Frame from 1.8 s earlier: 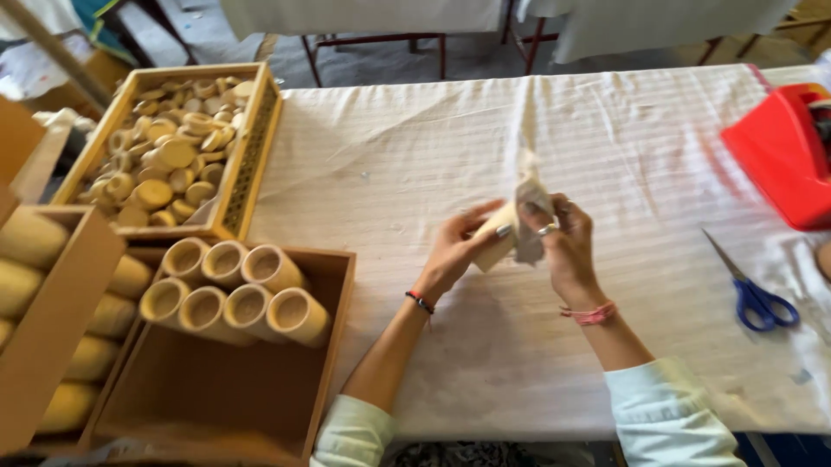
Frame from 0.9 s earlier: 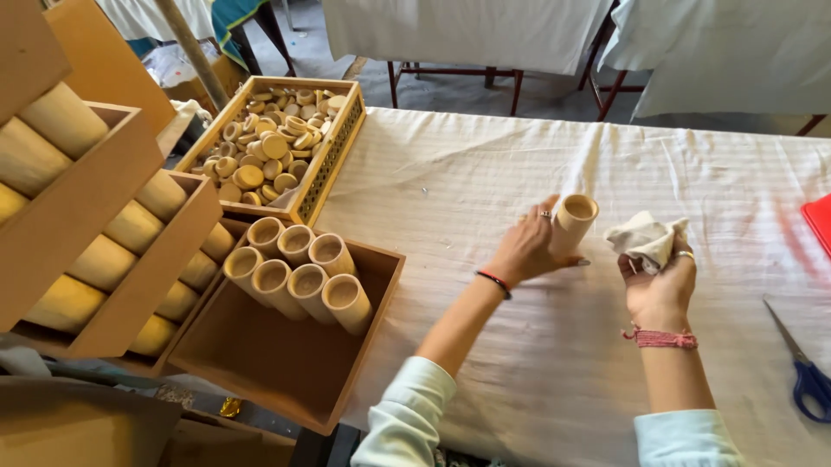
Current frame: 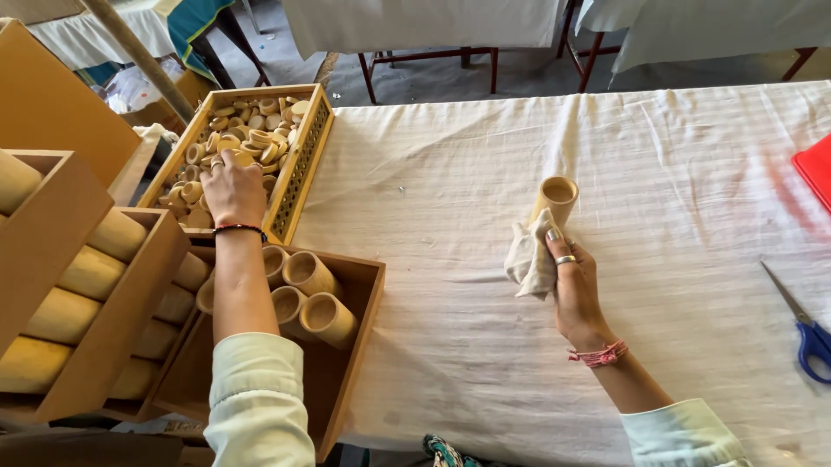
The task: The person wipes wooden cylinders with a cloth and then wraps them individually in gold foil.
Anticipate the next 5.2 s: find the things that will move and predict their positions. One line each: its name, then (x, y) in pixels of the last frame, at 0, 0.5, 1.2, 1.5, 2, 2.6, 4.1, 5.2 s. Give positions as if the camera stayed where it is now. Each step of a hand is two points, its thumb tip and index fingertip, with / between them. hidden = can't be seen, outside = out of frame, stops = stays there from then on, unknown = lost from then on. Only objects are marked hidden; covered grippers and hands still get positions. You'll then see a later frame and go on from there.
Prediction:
off-white wiping cloth: (531, 257) (526, 259) (559, 256) (554, 252) (569, 254) (556, 261) (542, 248) (517, 251)
small round wooden lid: hidden (232, 163) (497, 227) (506, 230) (508, 231) (546, 244) (531, 235) (520, 230)
left hand: (253, 186)/(252, 189) (256, 190)/(253, 184) (492, 202)/(491, 208) (503, 220)/(516, 211) (502, 220)/(517, 213) (551, 257)/(552, 226) (520, 236)/(535, 231) (507, 231)/(520, 220)
right hand: (555, 233)/(535, 232) (547, 233)/(528, 235) (564, 232)/(590, 212) (535, 232)/(569, 210) (569, 227)/(600, 207) (570, 246)/(571, 231) (565, 243)/(557, 219) (531, 261)/(520, 236)

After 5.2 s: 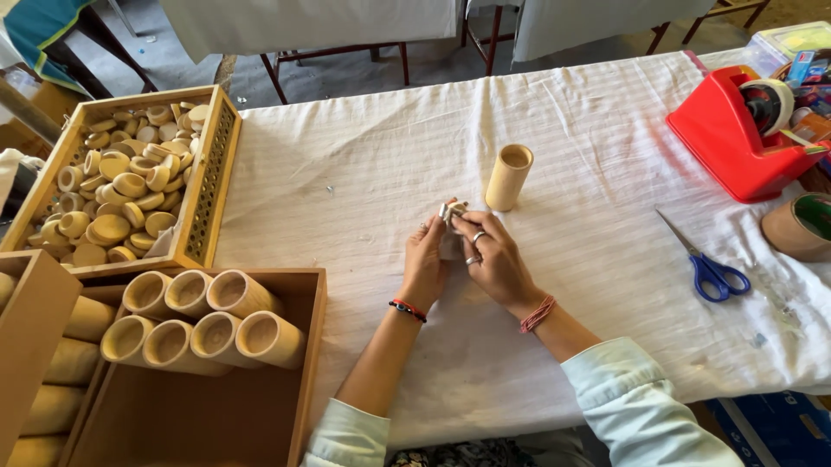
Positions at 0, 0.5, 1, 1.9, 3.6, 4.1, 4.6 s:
off-white wiping cloth: (453, 231) (466, 229) (481, 234) (487, 243) hidden hidden (443, 225)
small round wooden lid: (453, 210) (461, 209) (475, 212) (475, 216) (423, 235) stops
left hand: (441, 212)/(452, 201) (445, 210)/(453, 210) (458, 217)/(464, 214) (471, 226)/(477, 199) (346, 255)/(349, 243) outside outside
right hand: (468, 238)/(454, 216) (479, 222)/(474, 200) (484, 220)/(485, 208) (491, 226)/(493, 219) (505, 229)/(498, 218) unknown

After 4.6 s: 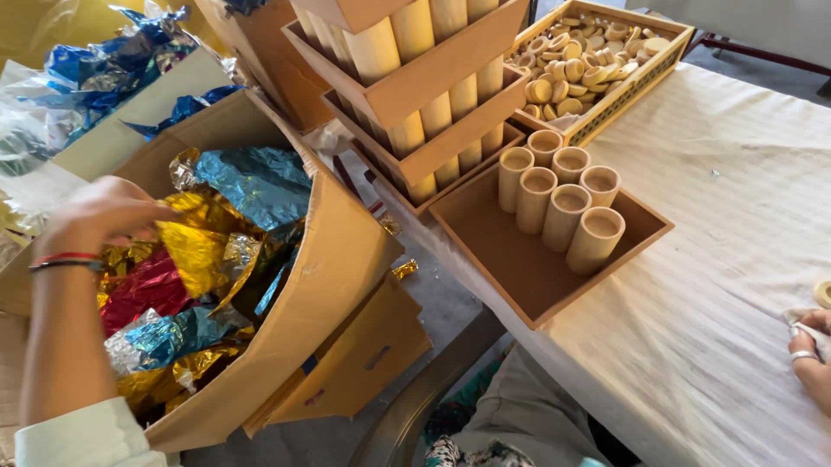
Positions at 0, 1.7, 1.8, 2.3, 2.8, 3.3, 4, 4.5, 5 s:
off-white wiping cloth: (805, 327) (824, 346) (822, 364) outside outside stops
small round wooden lid: (823, 294) (823, 294) (823, 294) (823, 294) outside hidden hidden outside outside
gold and silver foil sheet: (192, 246) (740, 239) outside (770, 233) (826, 242) (814, 334) (794, 351) (792, 362) (813, 378)
left hand: (178, 219)/(155, 231) outside outside (780, 302)/(788, 267) outside outside outside (823, 307)/(822, 302) outside
right hand: (798, 331)/(801, 330) (802, 361)/(797, 343) (810, 371)/(809, 354) outside outside outside outside outside outside

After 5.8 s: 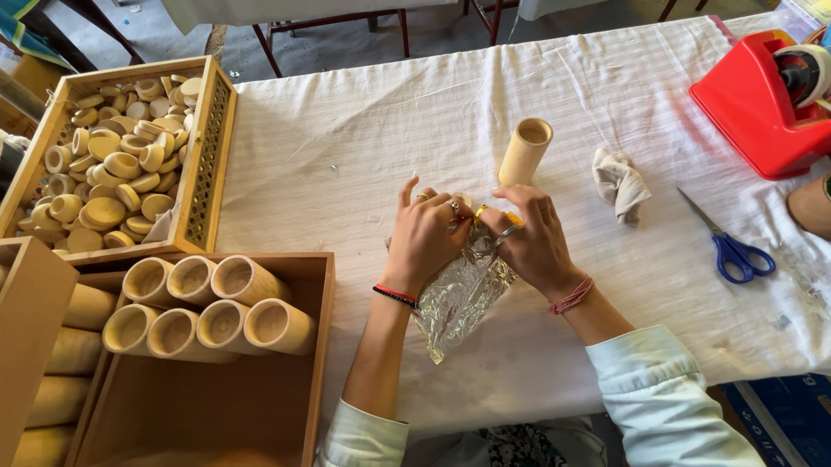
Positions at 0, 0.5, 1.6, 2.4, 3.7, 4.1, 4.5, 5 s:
gold and silver foil sheet: (461, 279) (458, 288) (463, 263) (466, 278) (511, 288) (506, 285) (508, 286) (513, 287)
left hand: (469, 217)/(467, 215) (458, 226)/(458, 219) (451, 205)/(449, 198) (422, 210)/(416, 215) (529, 274)/(517, 244) (492, 233)/(480, 202) (491, 228)/(488, 223) (500, 232)/(499, 232)
right hand: (491, 222)/(486, 212) (472, 238)/(475, 229) (511, 202)/(513, 190) (504, 212)/(513, 210) (509, 209)/(506, 202) (509, 216)/(506, 210) (502, 214)/(501, 208) (509, 210)/(513, 210)

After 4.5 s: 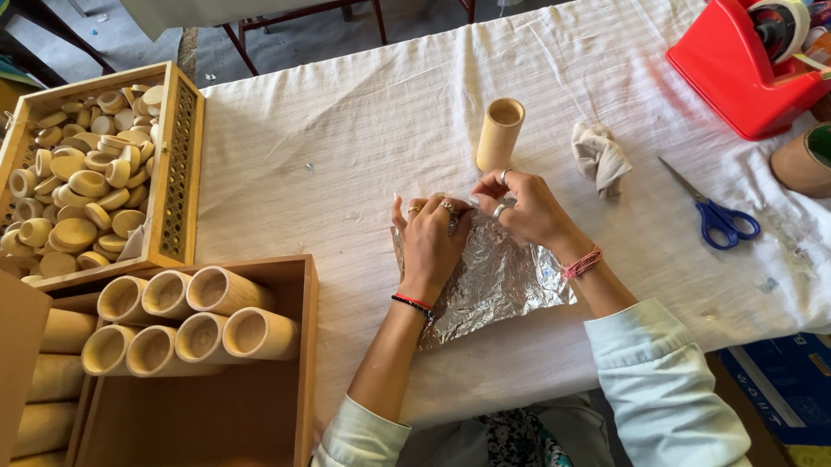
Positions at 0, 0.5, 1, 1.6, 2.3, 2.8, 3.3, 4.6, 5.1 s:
gold and silver foil sheet: (491, 272) (495, 273) (496, 270) (500, 279) (482, 299) (491, 289) (483, 297) (491, 287) (493, 286)
left hand: (469, 215)/(466, 210) (478, 219)/(477, 219) (460, 218)/(461, 202) (475, 229)/(489, 224) (482, 233)/(481, 214) (483, 234)/(489, 224) (480, 239)/(480, 220) (489, 238)/(486, 213) (488, 243)/(469, 213)
right hand: (480, 200)/(478, 194) (487, 196)/(492, 195) (512, 157)/(515, 161) (506, 163)/(504, 166) (451, 259)/(451, 248) (480, 196)/(487, 192) (457, 233)/(462, 226) (498, 173)/(502, 154) (489, 168)/(510, 134)

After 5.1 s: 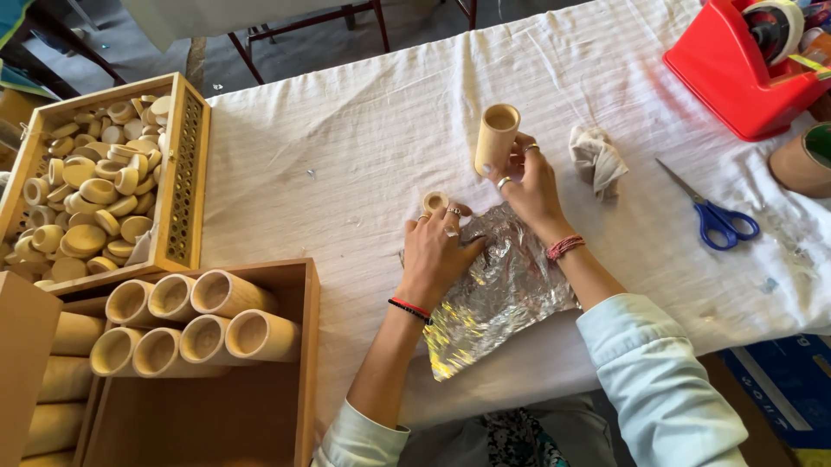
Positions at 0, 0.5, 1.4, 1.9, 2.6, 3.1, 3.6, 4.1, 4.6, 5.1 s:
hollow wooden cylinder: (495, 140) (458, 126) (449, 199) (458, 249) (456, 247) (456, 246) (452, 243) (458, 239) stops
gold and silver foil sheet: (491, 285) (485, 282) (460, 246) (459, 226) (457, 227) (454, 216) (449, 220) (458, 211) (455, 218) (463, 221)
left hand: (485, 242)/(467, 213) (477, 239)/(462, 217) (413, 208)/(396, 207) (427, 238)/(407, 231) (446, 289)/(445, 277) (436, 221)/(430, 216) (436, 218)/(430, 213) (446, 252)/(441, 222) (424, 233)/(413, 220) (424, 252)/(415, 218)
right hand: (486, 168)/(507, 134) (461, 172)/(494, 117) (467, 217)/(469, 186) (479, 275)/(478, 229) (477, 263)/(467, 219) (477, 261)/(461, 221) (477, 257)/(466, 227) (475, 239)/(472, 222) (477, 243)/(471, 221) (492, 204)/(474, 223)

